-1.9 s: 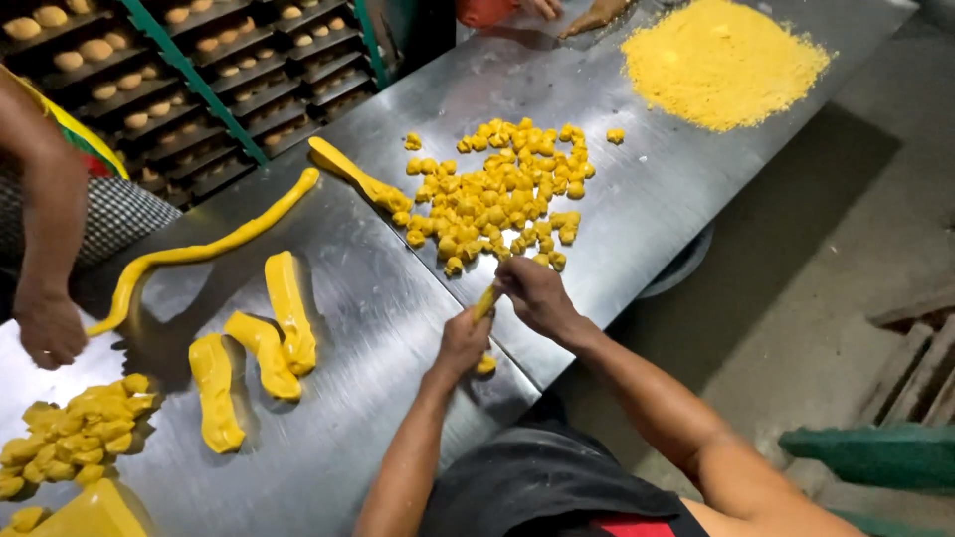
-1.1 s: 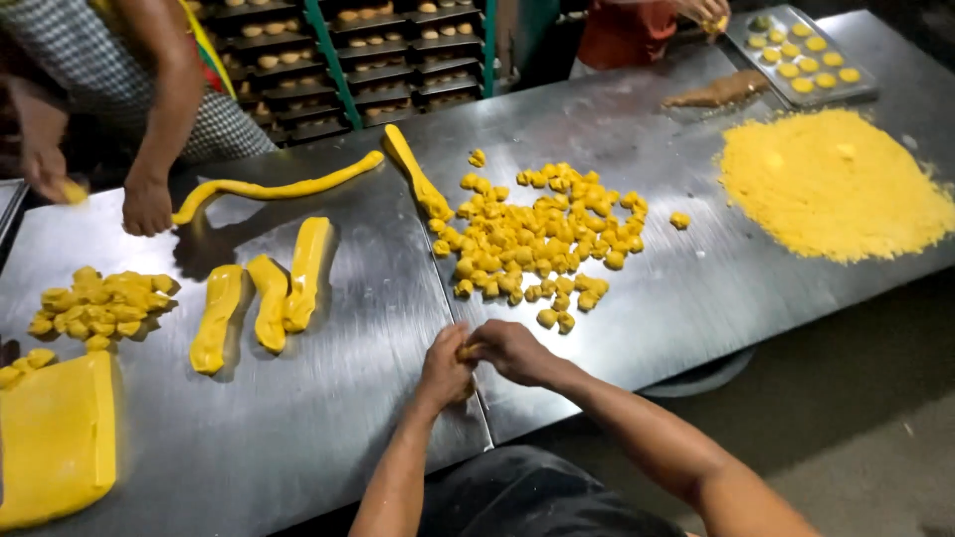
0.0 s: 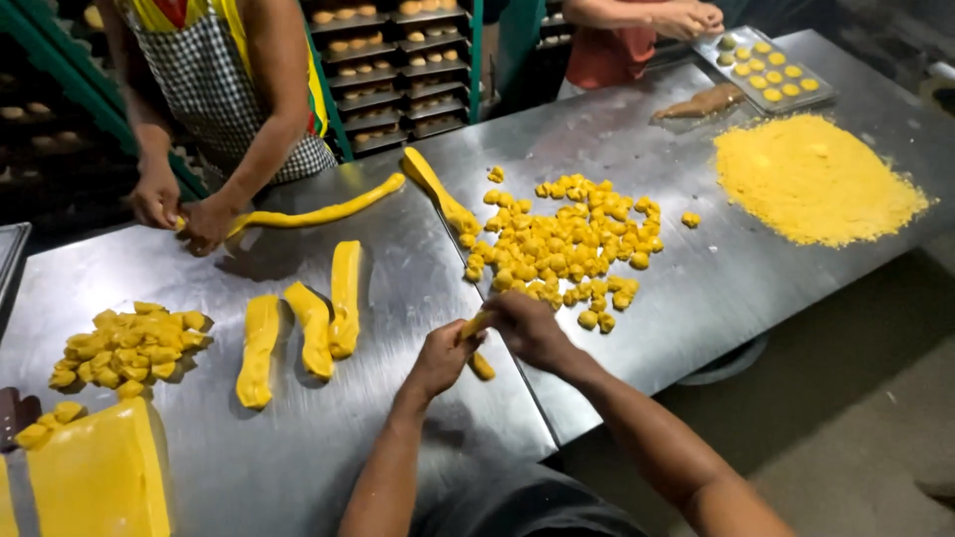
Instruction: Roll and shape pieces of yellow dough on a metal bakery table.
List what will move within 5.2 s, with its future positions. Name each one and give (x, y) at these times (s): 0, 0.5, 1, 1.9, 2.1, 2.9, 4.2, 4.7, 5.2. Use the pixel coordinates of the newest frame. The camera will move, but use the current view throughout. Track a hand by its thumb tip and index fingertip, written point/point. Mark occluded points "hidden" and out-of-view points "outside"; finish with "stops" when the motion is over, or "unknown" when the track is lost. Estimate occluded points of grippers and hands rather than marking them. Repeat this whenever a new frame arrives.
short yellow dough rope: (473, 328) (500, 326) (526, 324) (503, 324) (526, 304) (504, 345) (543, 350) hidden hidden
left hand: (484, 340)/(482, 328) (504, 319)/(499, 323) (532, 335)/(524, 333) (514, 325)/(501, 305) (529, 318)/(518, 324) (497, 358)/(484, 324) (439, 396)/(436, 390) (484, 367)/(478, 367) (452, 220)/(447, 220)
right hand: (484, 332)/(479, 324) (526, 334)/(522, 339) (547, 307)/(541, 300) (516, 323)/(512, 315) (544, 284)/(542, 277) (516, 345)/(514, 309) (539, 359)/(541, 339) (591, 245)/(593, 226) (582, 354)/(576, 347)

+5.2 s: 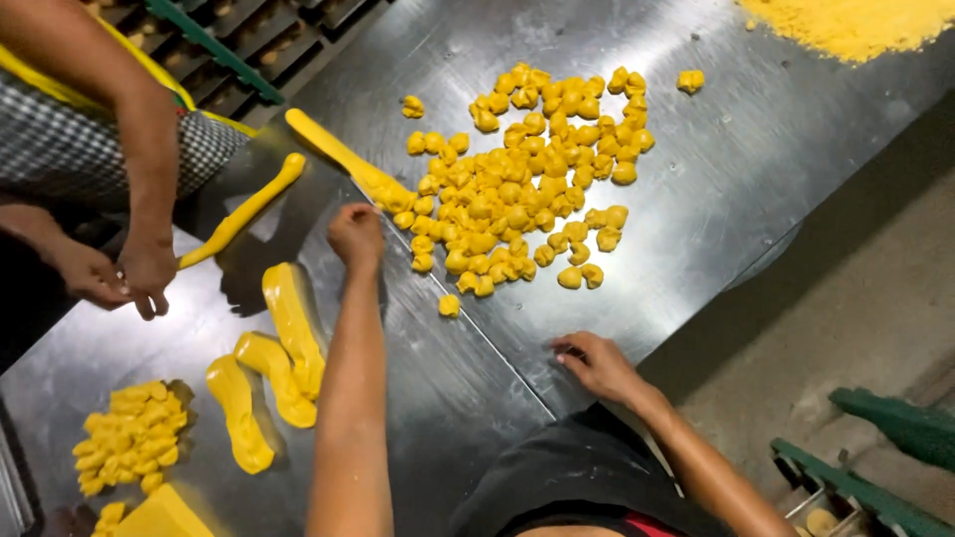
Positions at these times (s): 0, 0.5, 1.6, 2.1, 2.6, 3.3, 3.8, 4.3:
long yellow dough strip: (351, 163) (362, 168) (350, 427) (506, 437) (514, 492) (559, 438) (516, 412) (529, 372)
left hand: (373, 208)/(367, 209) (353, 154)/(343, 150) (350, 479)/(331, 468) (455, 372)/(429, 349) (498, 513)/(442, 499) (449, 457)/(402, 439) (431, 461)/(400, 440) (444, 372)/(391, 365)
right hand: (557, 360)/(552, 346) (474, 293)/(468, 281) (497, 358)/(486, 351) (482, 385)/(483, 349) (555, 461)/(548, 415) (629, 419)/(643, 366) (638, 350)/(652, 299) (627, 261)/(659, 204)

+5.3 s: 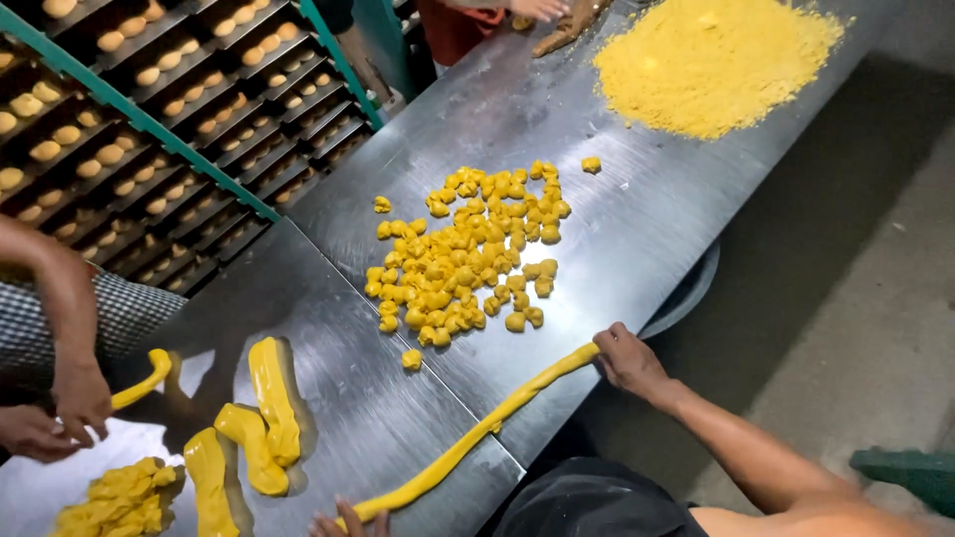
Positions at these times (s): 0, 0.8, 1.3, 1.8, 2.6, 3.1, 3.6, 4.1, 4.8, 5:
long yellow dough strip: (475, 434) (307, 529) (312, 533) outside (304, 519) (334, 505) (345, 526) outside outside (341, 530)
right hand: (601, 357)/(597, 341) outside/(290, 521) (366, 448)/(372, 438) (382, 429)/(393, 434) (320, 455)/(312, 440) (375, 396)/(391, 404) (389, 426)/(380, 409) (377, 402)/(388, 408) (388, 421)/(388, 408) (400, 404)/(402, 398)

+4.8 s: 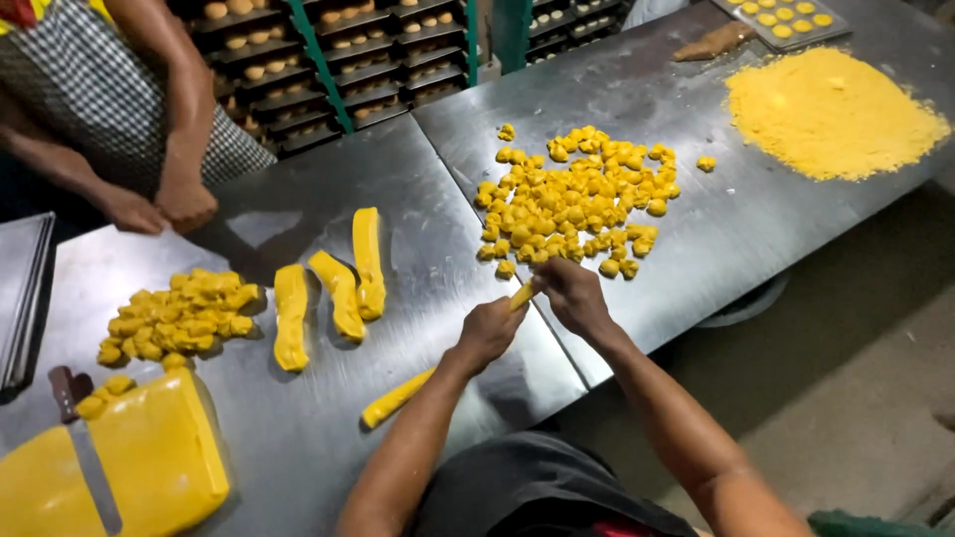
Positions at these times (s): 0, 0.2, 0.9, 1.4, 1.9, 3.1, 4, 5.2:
long yellow dough strip: (428, 379) (459, 365) (482, 368) (431, 382) (454, 365) (445, 362) (414, 366) (409, 374)
left hand: (524, 310)/(516, 318) (559, 285)/(554, 284) (542, 292)/(535, 280) (506, 282)/(506, 286) (488, 288)/(488, 289) (520, 266)/(510, 276) (500, 275)/(491, 272) (503, 278)/(501, 280)
right hand: (531, 283)/(531, 274) (553, 269)/(547, 269) (557, 272)/(551, 266) (525, 281)/(525, 291) (484, 287)/(480, 278) (519, 248)/(513, 237) (502, 251)/(502, 240) (501, 250)/(499, 254)

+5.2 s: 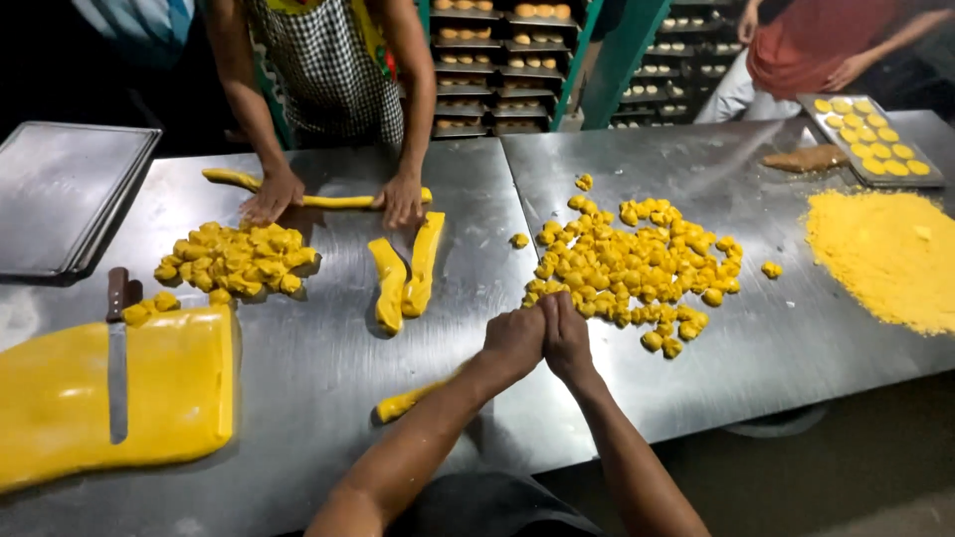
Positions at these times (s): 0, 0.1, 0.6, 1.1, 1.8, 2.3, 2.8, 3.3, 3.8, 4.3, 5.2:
long yellow dough strip: (424, 392) (432, 382) (425, 385) (496, 325) (527, 316) (508, 378) (556, 322) (525, 351) (550, 310) hidden hidden
left hand: (539, 329)/(536, 331) (524, 325)/(523, 327) (507, 320)/(502, 300) (557, 268)/(549, 275) (535, 328)/(530, 325) (525, 307)/(518, 307) (570, 323)/(562, 334) (531, 318)/(524, 316) (564, 320)/(561, 324) (562, 294)/(557, 300) (581, 317)/(574, 319)
right hand: (547, 303)/(543, 305) (537, 307)/(534, 320) (520, 323)/(517, 315) (563, 261)/(563, 266) (557, 312)/(559, 306) (555, 338)/(552, 347) (587, 301)/(585, 296) (552, 323)/(553, 337) (567, 304)/(573, 295) (585, 296)/(581, 310) (589, 299)/(586, 307)

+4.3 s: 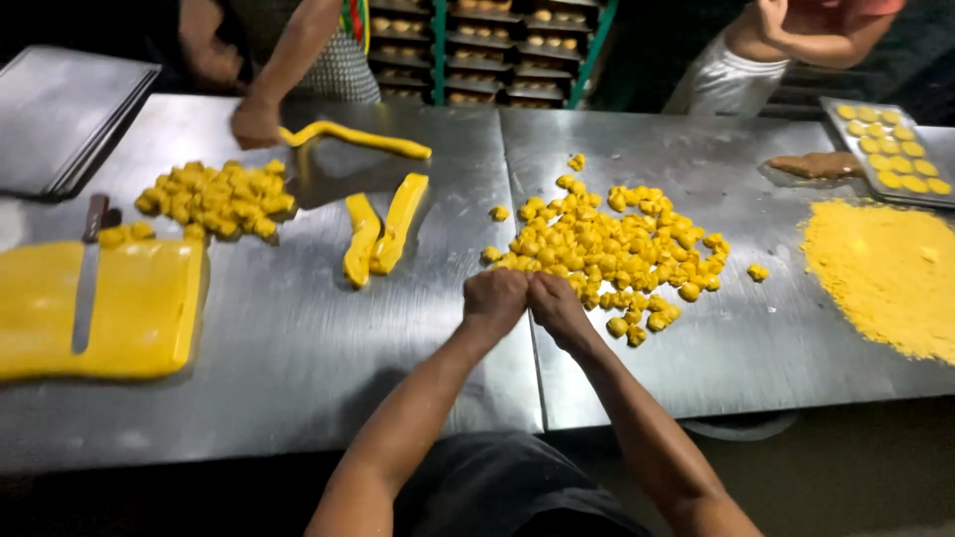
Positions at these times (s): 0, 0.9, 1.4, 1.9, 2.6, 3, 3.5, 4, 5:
long yellow dough strip: hidden hidden (469, 293) (464, 294) (457, 294) (432, 330) (510, 324) hidden hidden
left hand: (513, 285)/(509, 290) (526, 309)/(521, 311) (454, 303)/(462, 273) (528, 320)/(520, 326) (467, 306)/(467, 295) (492, 320)/(487, 322) (512, 332)/(514, 306) (522, 325)/(517, 326) (541, 330)/(535, 333)
right hand: (529, 288)/(526, 302) (533, 291)/(532, 299) (462, 306)/(468, 282) (525, 297)/(527, 304) (477, 292)/(478, 286) (498, 298)/(501, 308) (519, 326)/(514, 322) (533, 302)/(535, 314) (552, 308)/(548, 310)

